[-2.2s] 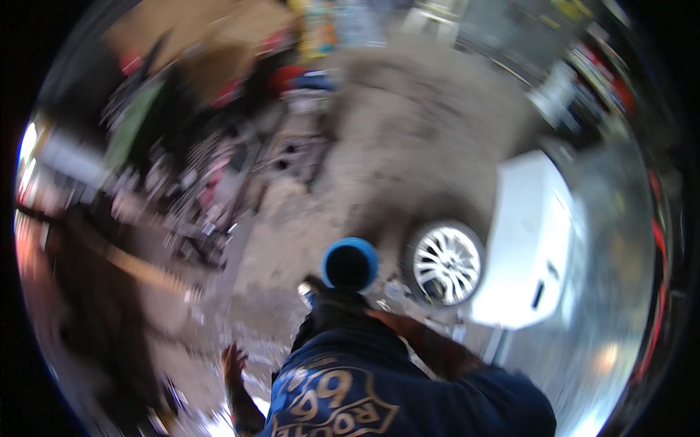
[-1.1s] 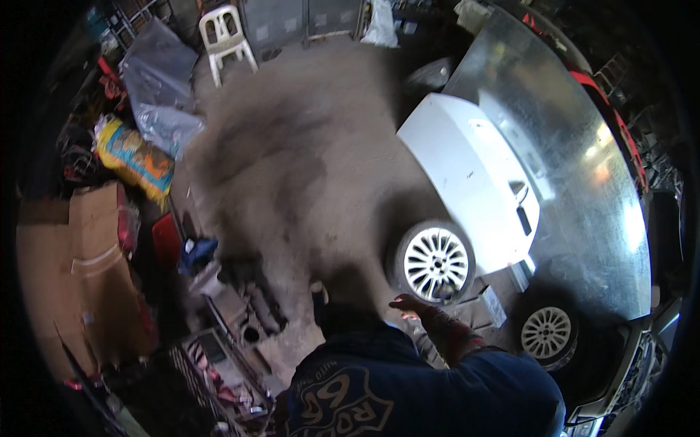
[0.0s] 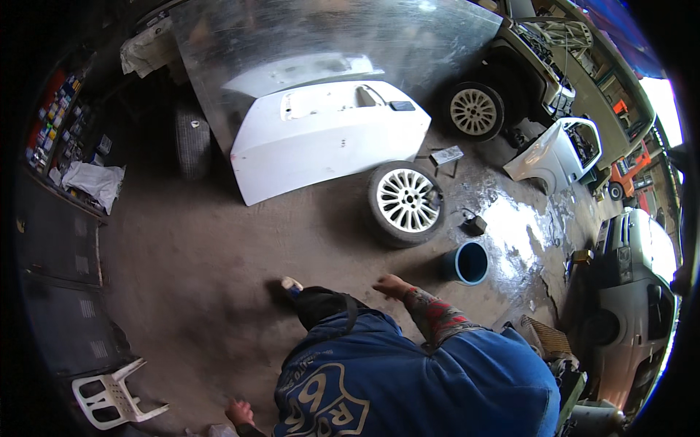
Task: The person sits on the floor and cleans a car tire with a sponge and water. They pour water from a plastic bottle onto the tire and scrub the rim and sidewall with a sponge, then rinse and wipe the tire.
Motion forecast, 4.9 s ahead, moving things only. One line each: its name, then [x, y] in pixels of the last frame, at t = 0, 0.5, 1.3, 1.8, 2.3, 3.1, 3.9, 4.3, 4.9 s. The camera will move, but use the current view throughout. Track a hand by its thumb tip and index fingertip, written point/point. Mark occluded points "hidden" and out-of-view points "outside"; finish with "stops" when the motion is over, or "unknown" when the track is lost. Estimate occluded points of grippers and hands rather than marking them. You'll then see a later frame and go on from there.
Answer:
car tire with white spoked rim: [194, 140] [194, 140] [194, 140] [190, 141] [186, 143] [161, 191] [161, 191] [166, 193] [167, 187]
left hand: [233, 395]/[237, 394] [216, 367]/[220, 369] [112, 293]/[117, 298] [111, 248]/[114, 254] [125, 213]/[127, 218] [124, 185]/[129, 198] [124, 186]/[131, 203] [131, 160]/[130, 154] [141, 173]/[152, 161]
right hand: [373, 287]/[380, 291] [249, 224]/[253, 220] [178, 175]/[188, 179] [181, 120]/[191, 112] [166, 135]/[174, 117] [130, 195]/[143, 186] [138, 198]/[150, 189] [162, 205]/[174, 206] [142, 182]/[143, 193]

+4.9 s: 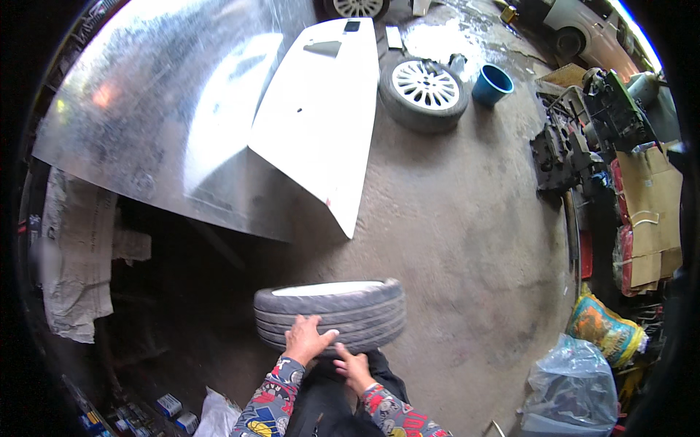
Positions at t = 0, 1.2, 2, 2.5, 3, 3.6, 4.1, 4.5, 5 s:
car tire with white spoked rim: [329, 315] [479, 267] [531, 224] [550, 181] [558, 162] [554, 143] [549, 116] [550, 106] [549, 87]
left hand: [336, 337]/[314, 313] [462, 283]/[448, 258] [516, 251]/[499, 237] [536, 202]/[522, 186] [559, 166]/[546, 163] [550, 128]/[539, 134] [551, 119]/[540, 116] [550, 115]/[538, 118] [545, 94]/[534, 91]
right hand: [337, 344]/[344, 350] [495, 289]/[483, 291] [529, 274]/[527, 272] [562, 195]/[562, 199] [567, 189]/[563, 191] [567, 182]/[568, 183] [562, 134]/[565, 141] [565, 131]/[563, 136] [560, 110]/[559, 114]

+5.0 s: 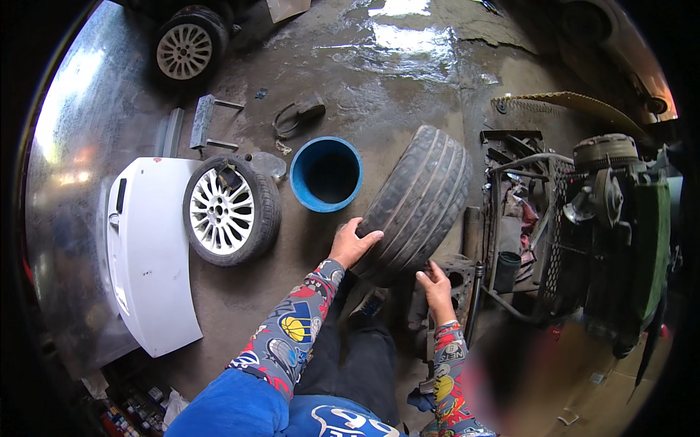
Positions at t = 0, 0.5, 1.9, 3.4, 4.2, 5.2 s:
car tire with white spoked rim: [413, 205] [422, 150] [358, 51] [263, 23] [239, 6] [230, 12]
left hand: [379, 237]/[361, 219] [395, 188]/[377, 187] [357, 71]/[354, 92] [256, 26]/[245, 45] [221, 6]/[214, 18] outside/[219, 3]
right hand: [417, 272]/[432, 259] [453, 178]/[463, 167] [384, 45]/[385, 30] outside outside outside

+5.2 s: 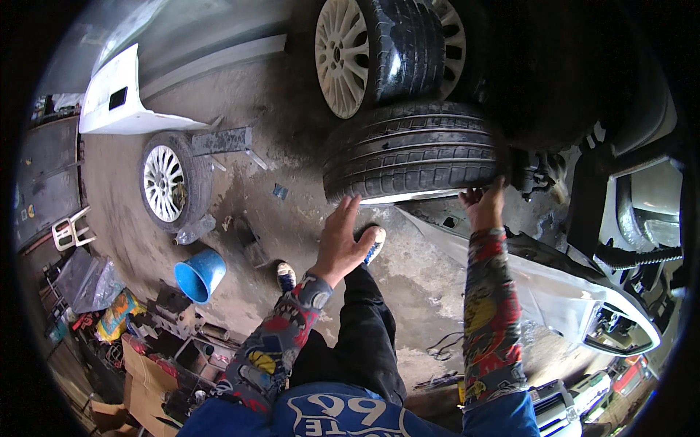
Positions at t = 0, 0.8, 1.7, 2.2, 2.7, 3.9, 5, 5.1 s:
car tire with white spoked rim: [416, 153] [401, 162] [391, 195] stops
left hand: [378, 226]/[360, 191] [256, 332]/[254, 323] [137, 228]/[145, 224] [168, 273]/[181, 279] [228, 255]/[237, 249] [293, 288]/[292, 285] [192, 191]/[209, 185] [170, 185]/[187, 177]
right hand: [503, 173]/[483, 178] [423, 170]/[452, 173] [381, 227]/[403, 235] [264, 177]/[279, 179] [181, 36]/[194, 18] [159, 150]/[177, 137] [140, 192]/[146, 184] [128, 191]/[134, 180]

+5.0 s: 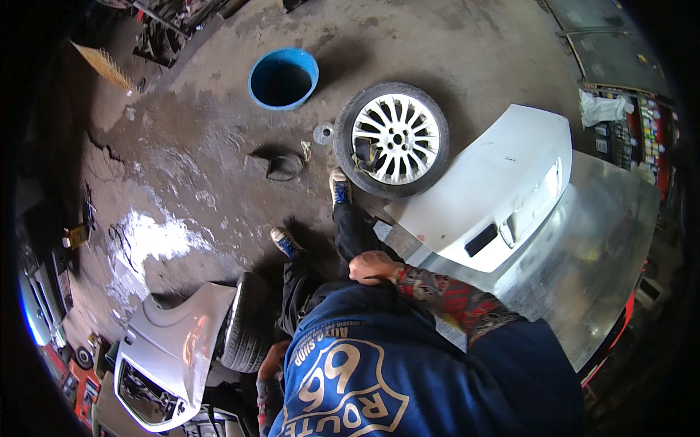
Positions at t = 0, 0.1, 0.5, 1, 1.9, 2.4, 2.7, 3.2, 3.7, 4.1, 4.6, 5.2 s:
car tire with white spoked rim: [247, 322] [247, 322] [247, 322] [247, 322] [247, 322] [240, 327] [235, 321] [241, 335] stops
left hand: [296, 351]/[295, 344] [305, 359]/[305, 350] [298, 263]/[296, 259] [294, 248]/[285, 240] [285, 242]/[281, 239] [241, 323]/[237, 335] [242, 329]/[239, 342] [240, 359]/[239, 367] [238, 366]/[238, 372] [266, 337]/[261, 346] [302, 294]/[301, 281] [297, 305]/[294, 300]
right hand: [355, 280]/[358, 276] [362, 290]/[367, 287] [309, 235]/[308, 227] [300, 235]/[289, 226] [294, 206]/[283, 195] [256, 264]/[243, 258] [239, 307]/[228, 302] [247, 333]/[235, 331] [267, 287]/[253, 282] [305, 231]/[293, 217] [313, 237]/[303, 225] [330, 259]/[327, 252]

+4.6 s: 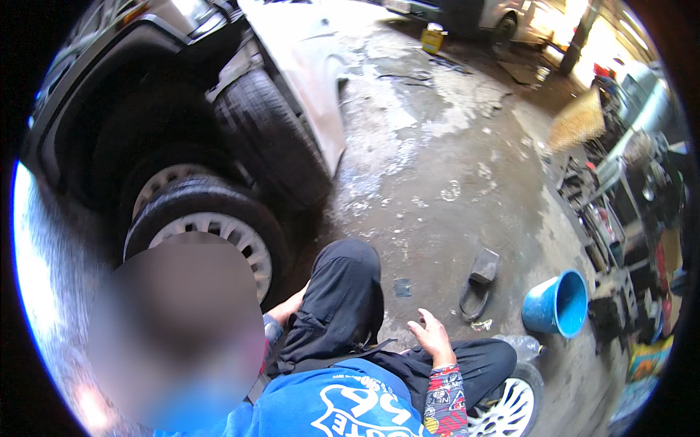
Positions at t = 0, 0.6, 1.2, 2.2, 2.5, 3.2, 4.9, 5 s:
clear plastic bottle: [523, 347] [523, 347] [523, 347] [513, 349] [537, 403] outside outside outside
left hand: [311, 280]/[324, 283] [305, 266]/[312, 263] [414, 216]/[420, 203] [424, 250]/[427, 233] [435, 251]/[443, 239] [431, 256]/[435, 244] [391, 247]/[387, 237] [389, 247]/[385, 236]
right hand: [409, 324]/[422, 310] [388, 351]/[385, 344] [491, 291]/[489, 291] [526, 354]/[532, 355] [560, 431]/[559, 434] outside [487, 385]/[471, 408] [486, 386]/[472, 406]

